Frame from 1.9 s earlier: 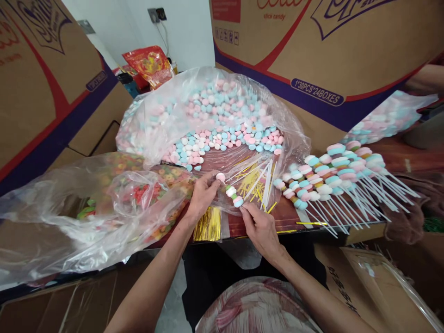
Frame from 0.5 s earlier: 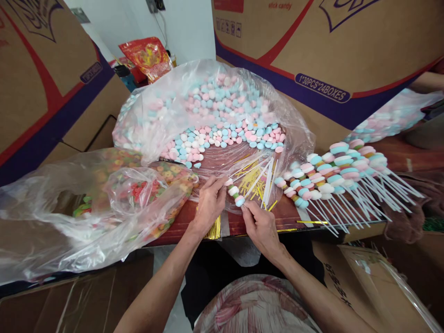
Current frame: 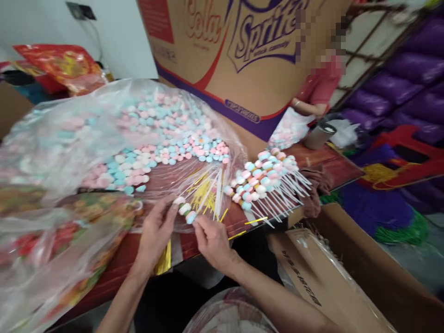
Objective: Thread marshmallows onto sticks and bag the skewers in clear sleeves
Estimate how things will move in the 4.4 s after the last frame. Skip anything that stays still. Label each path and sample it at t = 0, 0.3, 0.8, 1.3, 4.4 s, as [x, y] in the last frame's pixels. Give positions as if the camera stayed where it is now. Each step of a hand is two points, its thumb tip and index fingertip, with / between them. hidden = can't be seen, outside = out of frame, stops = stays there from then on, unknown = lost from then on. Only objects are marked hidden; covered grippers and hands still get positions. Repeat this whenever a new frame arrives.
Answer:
marshmallow skewer: [185, 209] [184, 210] [286, 154] [299, 162] [299, 162]
brown cloth: [314, 188] [314, 188] [314, 188] [314, 188] [359, 223]
left hand: [178, 204]/[180, 195] [179, 203]/[177, 194] [127, 240]/[132, 236] [173, 251]/[155, 232] unknown
right hand: [197, 223]/[195, 230] [204, 227]/[200, 233] [299, 164]/[301, 167] [201, 242]/[195, 220] [372, 230]/[358, 219]

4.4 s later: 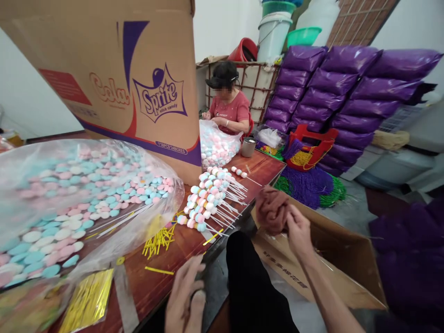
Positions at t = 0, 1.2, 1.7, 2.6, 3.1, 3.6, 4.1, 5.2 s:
brown cloth: [272, 209] [181, 255] [209, 233] [169, 261] [142, 221] [109, 225] [93, 232] [99, 232]
large clear bag of marshmallows: [80, 203] [80, 203] [80, 203] [80, 203] [80, 203] [50, 210] [38, 212] [26, 222]
pile of loose gold twist ties: [159, 239] [159, 239] [159, 239] [159, 239] [159, 239] [159, 239] [159, 239] [148, 260]
right hand: [283, 210]/[276, 205] [168, 280]/[181, 238] [203, 233]/[202, 224] [157, 272]/[156, 254] [133, 213]/[132, 208] [167, 230]/[164, 235] [169, 211]/[172, 209] [171, 214]/[172, 216]

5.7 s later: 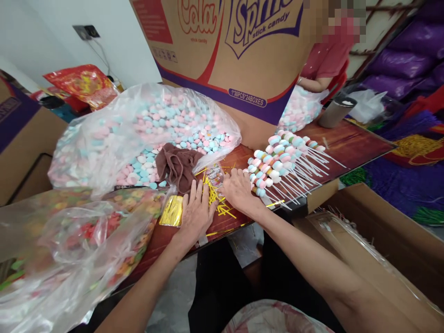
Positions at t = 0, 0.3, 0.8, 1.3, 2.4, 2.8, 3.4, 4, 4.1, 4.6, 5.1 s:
pile of loose gold twist ties: [216, 197] [222, 172] stops
stack of clear printed sleeves: [216, 178] [215, 177] [217, 179] [242, 158] [230, 200] [232, 181] [201, 204] [218, 208] [223, 206] [229, 208] [211, 198]
single clear printed sleeve: hidden hidden hidden hidden hidden hidden [185, 193] [204, 196] [208, 194] stops
left hand: [216, 200]/[207, 184] [216, 200]/[206, 183] [220, 191]/[205, 177] [229, 180]/[223, 165] [226, 204]/[221, 182] [213, 179]/[210, 167] [177, 187]/[177, 189] [200, 190]/[199, 192] [203, 192]/[209, 193] [219, 199]/[218, 199] [202, 195]/[200, 198]
right hand: [221, 184]/[227, 180] [219, 176]/[226, 173] [223, 175]/[222, 170] [250, 151]/[247, 154] [241, 202]/[235, 199] [239, 178]/[238, 181] [205, 192]/[207, 189] [217, 210]/[221, 213] [222, 206]/[227, 214] [231, 204]/[237, 218] [254, 196]/[255, 196]

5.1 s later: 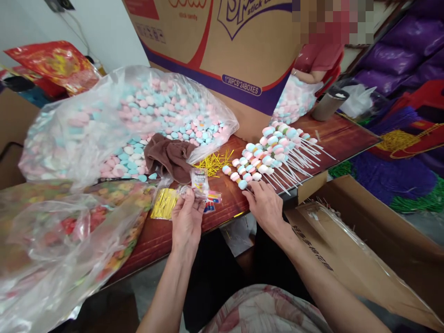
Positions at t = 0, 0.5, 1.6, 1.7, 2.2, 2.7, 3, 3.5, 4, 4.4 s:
marshmallow skewer: [234, 177] [233, 183] [221, 200] [221, 200] [223, 203] [218, 203] [218, 202] [218, 198] [217, 198] [214, 202]
single clear printed sleeve: [199, 184] [192, 189] [192, 189] [192, 189] [193, 190] [192, 191] [198, 188] [204, 184] [201, 179] [198, 186]
left hand: [193, 188]/[192, 191] [184, 186]/[185, 190] [192, 186]/[190, 191] [194, 185]/[193, 190] [198, 186]/[196, 189] [194, 187]/[199, 189] [210, 189]/[210, 192] [213, 187]/[216, 189] [202, 179]/[215, 179] [205, 172]/[209, 182]
right hand: [246, 188]/[247, 188] [251, 197]/[249, 199] [242, 208]/[240, 218] [242, 207]/[240, 218] [244, 205]/[246, 216] [239, 212]/[234, 216] [236, 213]/[233, 217] [232, 214]/[232, 219] stops

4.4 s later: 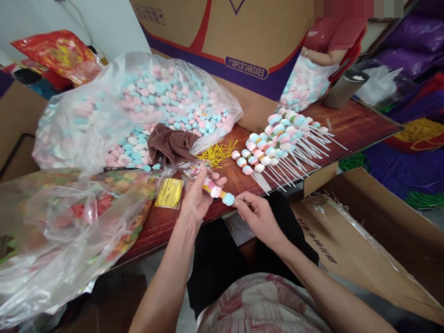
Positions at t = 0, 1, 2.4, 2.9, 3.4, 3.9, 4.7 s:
marshmallow skewer: [216, 191] [212, 190] [210, 192] [211, 196] [208, 193] [205, 188] [200, 181]
single clear printed sleeve: [200, 176] [198, 176] [199, 185] [206, 188] [201, 188] [201, 182] [199, 180]
left hand: [206, 162]/[211, 172] [217, 175]/[219, 178] [202, 170]/[209, 178] [203, 172]/[217, 180] [195, 171]/[208, 177] [213, 175]/[215, 180] [220, 187]/[227, 187]
right hand: [234, 201]/[236, 210] [226, 201]/[229, 213] [222, 202]/[225, 199] [223, 205]/[220, 199] [220, 202]/[224, 206] [220, 209]/[212, 199] [218, 207]/[220, 213]

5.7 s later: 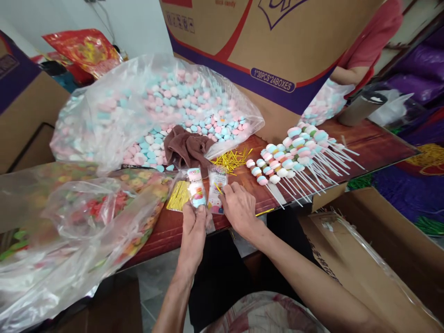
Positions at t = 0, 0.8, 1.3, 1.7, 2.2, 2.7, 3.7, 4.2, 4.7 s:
marshmallow skewer: [196, 189] [203, 184] [203, 181] [218, 180] [222, 179] [233, 182] [229, 181] [239, 177] [244, 203]
single clear printed sleeve: [196, 187] [203, 183] [203, 180] [218, 178] [223, 177] [233, 179] [229, 178] [239, 175] [244, 201]
single gold twist tie: [219, 190] [224, 188] [227, 186] [211, 200] [223, 201] [227, 209] [238, 208] hidden hidden
left hand: [207, 204]/[202, 208] [201, 202]/[196, 205] [207, 200]/[198, 201] [219, 202]/[214, 204] [222, 197]/[218, 205] [229, 207]/[222, 210] [233, 203]/[226, 202] [241, 202]/[237, 204] [236, 207]/[248, 218]
right hand: [226, 194]/[225, 194] [227, 189]/[224, 190] [234, 187]/[235, 191] [219, 201]/[223, 202] [230, 200]/[232, 205] [235, 205]/[236, 210] [246, 205]/[241, 205] [244, 206]/[238, 210] [253, 211]/[253, 221]

